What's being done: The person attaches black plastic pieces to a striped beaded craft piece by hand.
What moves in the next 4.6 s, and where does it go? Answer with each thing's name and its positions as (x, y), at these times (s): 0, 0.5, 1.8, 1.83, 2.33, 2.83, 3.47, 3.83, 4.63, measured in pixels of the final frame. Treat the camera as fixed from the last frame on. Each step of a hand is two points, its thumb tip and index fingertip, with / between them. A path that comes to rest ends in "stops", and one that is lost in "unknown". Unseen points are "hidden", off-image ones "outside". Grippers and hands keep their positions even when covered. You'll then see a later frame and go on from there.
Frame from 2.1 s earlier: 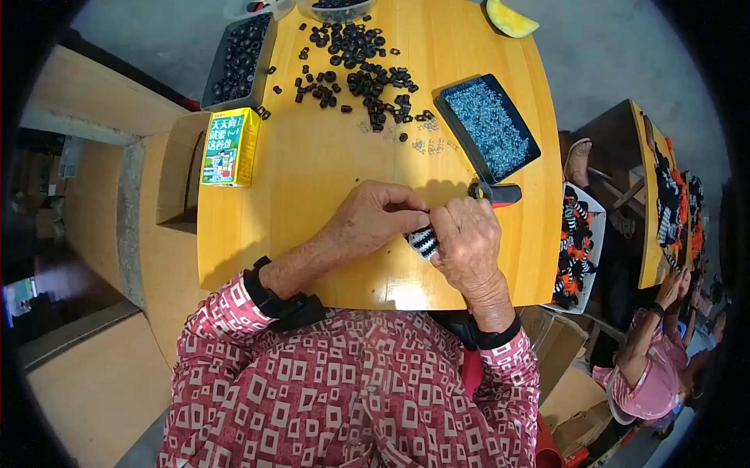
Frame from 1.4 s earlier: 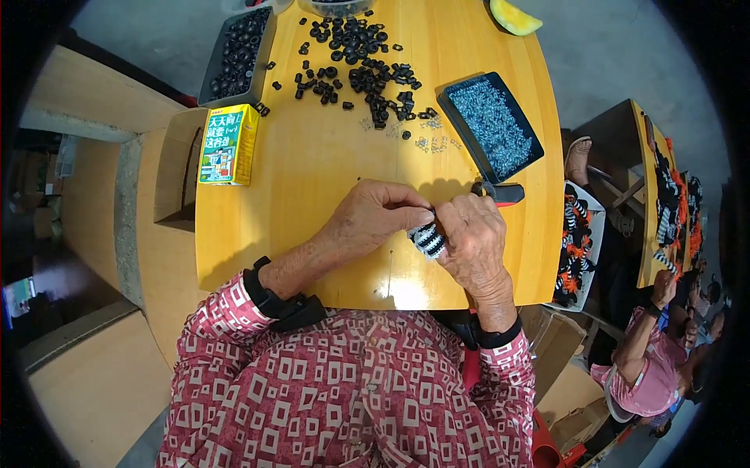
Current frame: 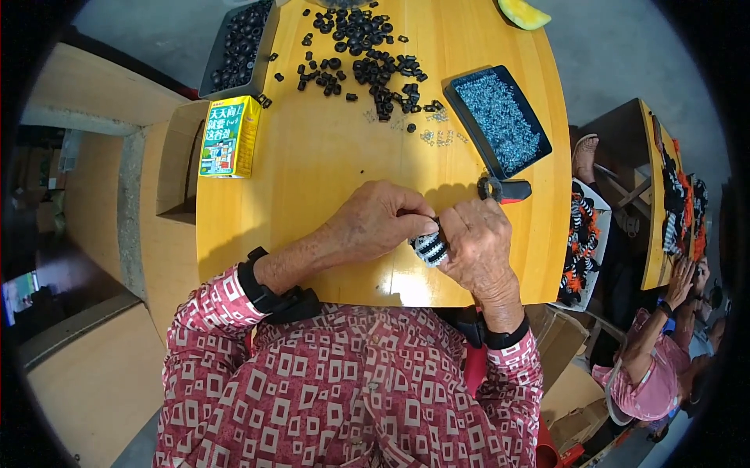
black plastic cord-lock shell: (435, 220) (446, 224) (453, 226) (454, 226) (447, 219) (447, 218) (442, 222) stops
black plastic cord-lock plunger: hidden hidden (465, 225) (465, 225) hidden hidden (453, 223) (448, 222) hidden
left hand: (427, 227)/(424, 225) (435, 228)/(434, 230) (439, 220)/(450, 223) (439, 220)/(449, 224) (437, 227)/(445, 219) (437, 222)/(443, 216) (434, 227)/(444, 221) (430, 229)/(441, 218) (437, 228)/(445, 225)
right hand: (434, 232)/(450, 228) (438, 227)/(460, 233) (445, 236)/(464, 208) (445, 236)/(464, 208) (453, 231)/(462, 211) (447, 240)/(455, 223) (452, 238)/(456, 219) (448, 238)/(449, 213) (442, 246)/(447, 210)

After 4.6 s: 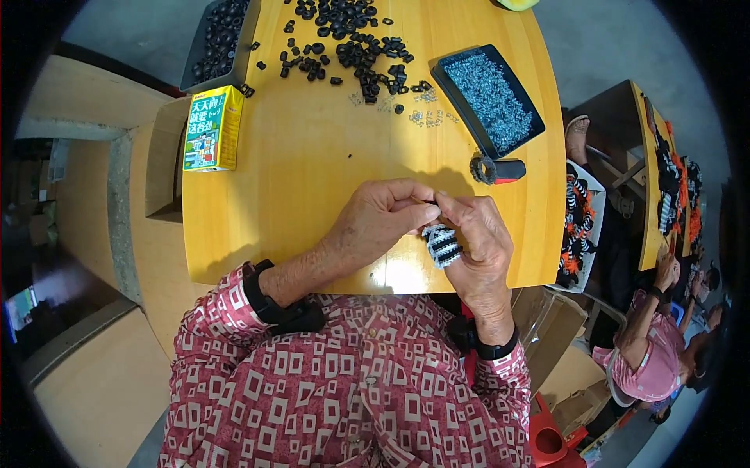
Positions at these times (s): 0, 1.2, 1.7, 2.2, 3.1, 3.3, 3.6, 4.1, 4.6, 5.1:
black plastic cord-lock shell: (432, 205) (436, 208) (438, 212) (440, 212) (437, 220) (437, 221) (436, 224) (437, 214) (433, 210) (434, 207)
left hand: (431, 211)/(439, 209) (429, 215)/(434, 208) (427, 215)/(430, 210) (427, 219)/(425, 217) (423, 224)/(422, 222) (423, 224)/(421, 223) (429, 211)/(428, 222) (428, 224)/(433, 213) (425, 212)/(431, 203) (428, 217)/(436, 197)
right hand: (437, 230)/(441, 192) (445, 226)/(446, 189) (443, 231)/(447, 199) (443, 227)/(447, 199) (436, 233)/(445, 212) (434, 230)/(444, 211) (431, 227)/(447, 210) (429, 232)/(440, 199) (444, 227)/(447, 205) (452, 219)/(459, 204)

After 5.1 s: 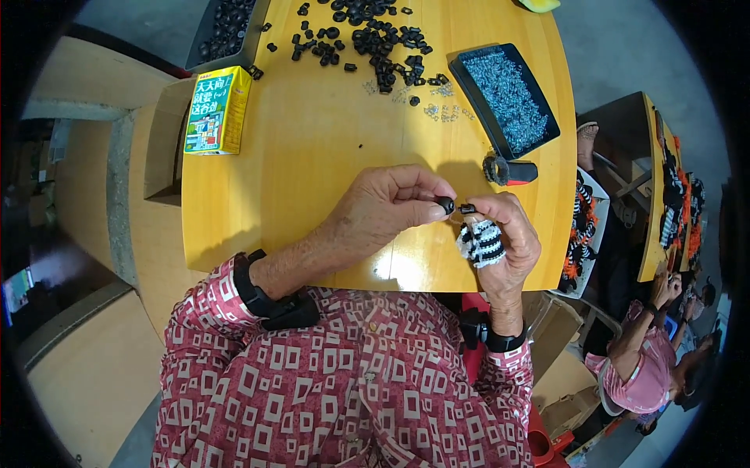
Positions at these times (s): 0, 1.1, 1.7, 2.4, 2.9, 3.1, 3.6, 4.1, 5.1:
right hand: (462, 218)/(470, 203) (456, 235)/(466, 208) (458, 231)/(464, 210) (463, 226)/(468, 205) (460, 231)/(466, 203) (458, 231)/(463, 199) (455, 229)/(461, 198) (447, 220)/(460, 190) (447, 220)/(460, 184)

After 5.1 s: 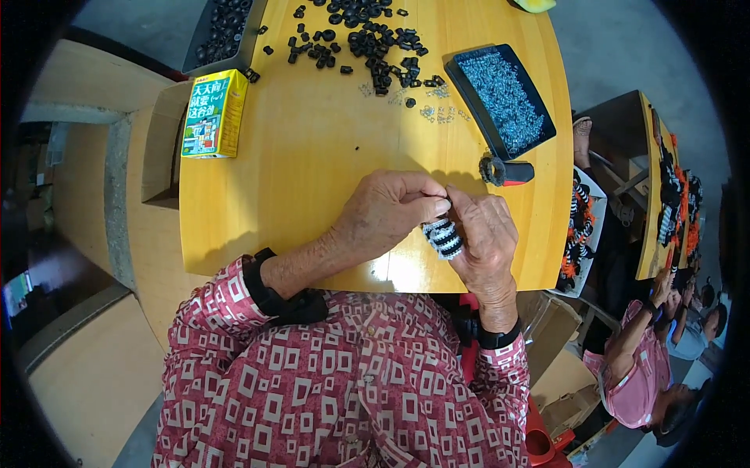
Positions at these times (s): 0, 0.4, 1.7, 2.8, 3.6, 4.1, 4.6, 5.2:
left hand: (439, 206)/(444, 203) (435, 211)/(440, 206) (431, 210)/(437, 203) (433, 208)/(436, 204) (432, 207)/(434, 207) (423, 218)/(424, 217) stops
right hand: (442, 221)/(454, 185) (454, 230)/(454, 201) (450, 230)/(452, 205) (439, 222)/(451, 190) (441, 222)/(451, 187) (441, 224)/(448, 201) (446, 230)/(445, 208) (446, 226)/(450, 216)

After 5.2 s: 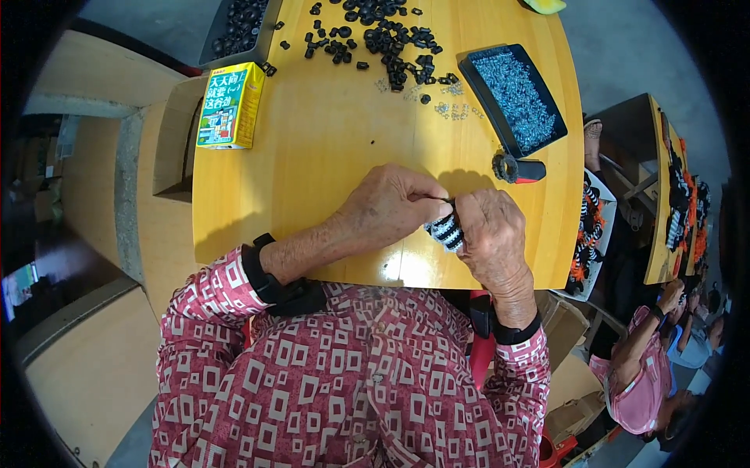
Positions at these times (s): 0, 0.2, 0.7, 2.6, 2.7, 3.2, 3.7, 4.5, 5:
left hand: (437, 210)/(438, 208) (437, 209)/(436, 207) (440, 210)/(439, 207) (446, 198)/(446, 196) (447, 199)/(444, 198) (438, 203)/(439, 204) (439, 200)/(440, 199) (429, 209)/(431, 205) (428, 211)/(429, 200)
right hand: (460, 223)/(464, 213) (460, 224)/(464, 209) (463, 220)/(465, 200) (450, 220)/(461, 187) (450, 214)/(464, 182) (442, 213)/(453, 190) (441, 209)/(454, 185) (442, 217)/(453, 192) (457, 223)/(453, 191)

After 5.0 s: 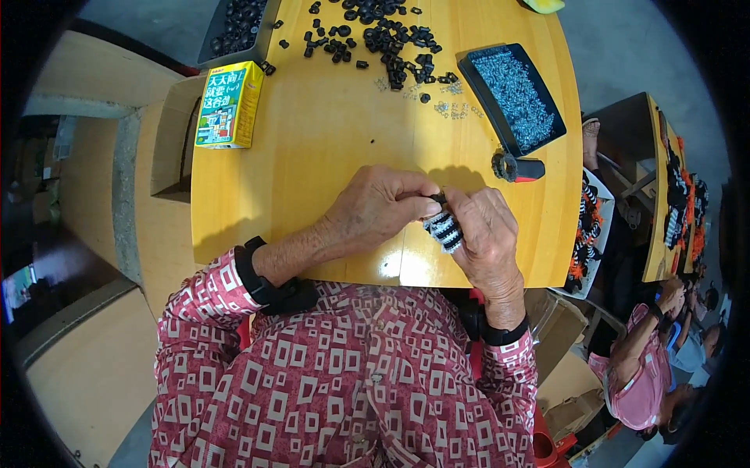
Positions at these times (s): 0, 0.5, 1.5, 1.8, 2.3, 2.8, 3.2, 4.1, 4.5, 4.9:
black plastic cord-lock shell: (437, 199) (436, 217) (445, 243) (439, 233) (428, 214) (432, 211) (430, 214) (434, 218) stops
left hand: (428, 210)/(429, 199) (429, 225)/(436, 205) (424, 246)/(438, 226) (426, 242)/(437, 221) (423, 228)/(431, 213) (427, 224)/(435, 211) (422, 227)/(429, 218) (423, 230)/(421, 228) stops
right hand: (457, 222)/(453, 190) (447, 245)/(456, 207) (442, 256)/(456, 230) (437, 252)/(452, 216) (439, 239)/(443, 198) (448, 232)/(449, 190) (445, 234)/(446, 202) (448, 239)/(449, 219) (447, 238)/(451, 230) (445, 234)/(452, 229)

